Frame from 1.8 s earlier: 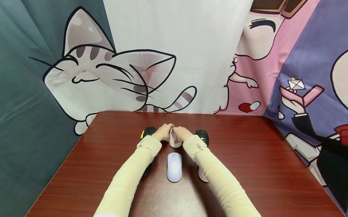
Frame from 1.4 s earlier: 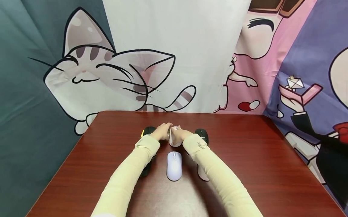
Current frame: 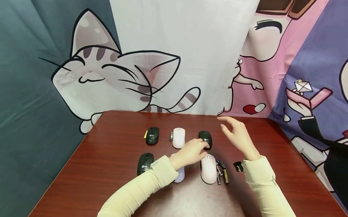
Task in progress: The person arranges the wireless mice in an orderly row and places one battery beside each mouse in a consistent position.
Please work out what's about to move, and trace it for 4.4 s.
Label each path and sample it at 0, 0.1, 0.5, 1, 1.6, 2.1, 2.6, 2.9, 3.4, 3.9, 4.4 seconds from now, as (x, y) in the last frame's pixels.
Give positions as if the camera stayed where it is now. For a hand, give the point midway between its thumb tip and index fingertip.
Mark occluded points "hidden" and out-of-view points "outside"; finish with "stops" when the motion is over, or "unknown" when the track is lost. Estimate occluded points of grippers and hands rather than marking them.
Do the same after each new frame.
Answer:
gold battery: (226, 176) (226, 176) (226, 176) (226, 176) (230, 182) (223, 172) (216, 162) (206, 154) (196, 145) hidden hidden
left hand: (207, 151) (210, 154) (221, 165) (228, 179) (230, 184) (229, 179) (217, 166) (206, 157) (196, 148) (190, 144) (191, 141)
right hand: (220, 122) (223, 124) (231, 127) (235, 128) (238, 130) (236, 128) (230, 130) (223, 132) (209, 136) (203, 139) (203, 140)

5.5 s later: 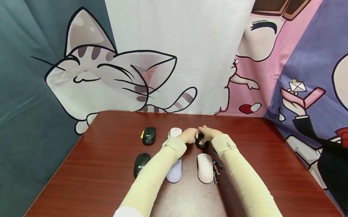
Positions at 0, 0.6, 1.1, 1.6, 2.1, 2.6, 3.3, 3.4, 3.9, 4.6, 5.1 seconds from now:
left hand: (195, 140) (195, 142) (204, 147) (221, 163) (222, 173) (223, 174) (226, 173) (226, 174) (227, 174) (223, 176) (209, 164)
right hand: (200, 139) (199, 135) (214, 133) (222, 131) (223, 134) (222, 135) (221, 136) (221, 136) (221, 136) (220, 136) (216, 137)

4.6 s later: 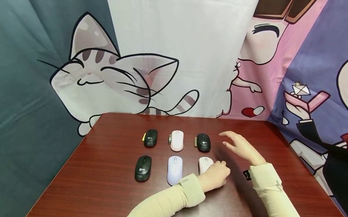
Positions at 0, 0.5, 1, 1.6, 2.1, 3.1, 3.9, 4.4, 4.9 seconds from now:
blue and silver battery: hidden hidden hidden (162, 159) (140, 157) (133, 163) stops
left hand: (225, 180) (210, 167) (186, 160) (164, 162) (142, 159) (136, 164) (137, 162) (137, 161) (140, 158)
right hand: (222, 139) (217, 140) (210, 142) (196, 142) (178, 144) (141, 171) (140, 171) (138, 169) (149, 159)

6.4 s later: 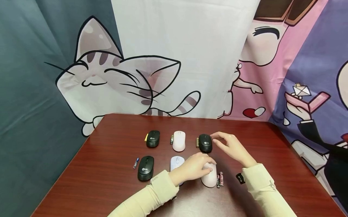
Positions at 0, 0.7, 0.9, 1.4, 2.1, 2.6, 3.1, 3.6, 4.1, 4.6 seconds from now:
pink and white battery: (221, 179) hidden hidden hidden (220, 178) (209, 178) (192, 175) (175, 170) (165, 166) (166, 166)
left hand: (214, 168) (226, 188) (226, 189) (225, 187) (221, 181) (209, 179) (194, 175) (177, 173) (168, 166) (168, 166)
right hand: (212, 139) (224, 140) (225, 140) (225, 140) (223, 140) (217, 141) (206, 144) (190, 150) (177, 164) (173, 171)

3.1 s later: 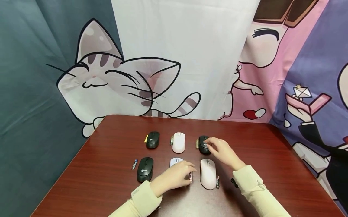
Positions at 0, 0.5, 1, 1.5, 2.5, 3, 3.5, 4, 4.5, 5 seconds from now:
pink and white battery: (191, 177) (174, 172) (164, 167) (166, 168) stops
left hand: (193, 177) (176, 174) (168, 167) (168, 167) (170, 168) (169, 168) (171, 164) (181, 164) (202, 165) (216, 172)
right hand: (205, 145) (190, 151) (176, 165) (172, 172) (172, 171) (172, 171) (183, 163) (200, 149) (218, 145) (225, 143)

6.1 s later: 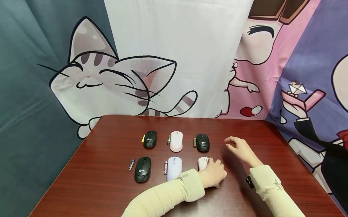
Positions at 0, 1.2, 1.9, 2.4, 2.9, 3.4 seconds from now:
black battery: hidden hidden (197, 157) (191, 160) (193, 164) hidden
left hand: (220, 184) (218, 178) (198, 162) (192, 164) (193, 170) (194, 174)
right hand: (226, 143) (222, 145) (215, 148) (206, 158) (201, 169) (201, 170)

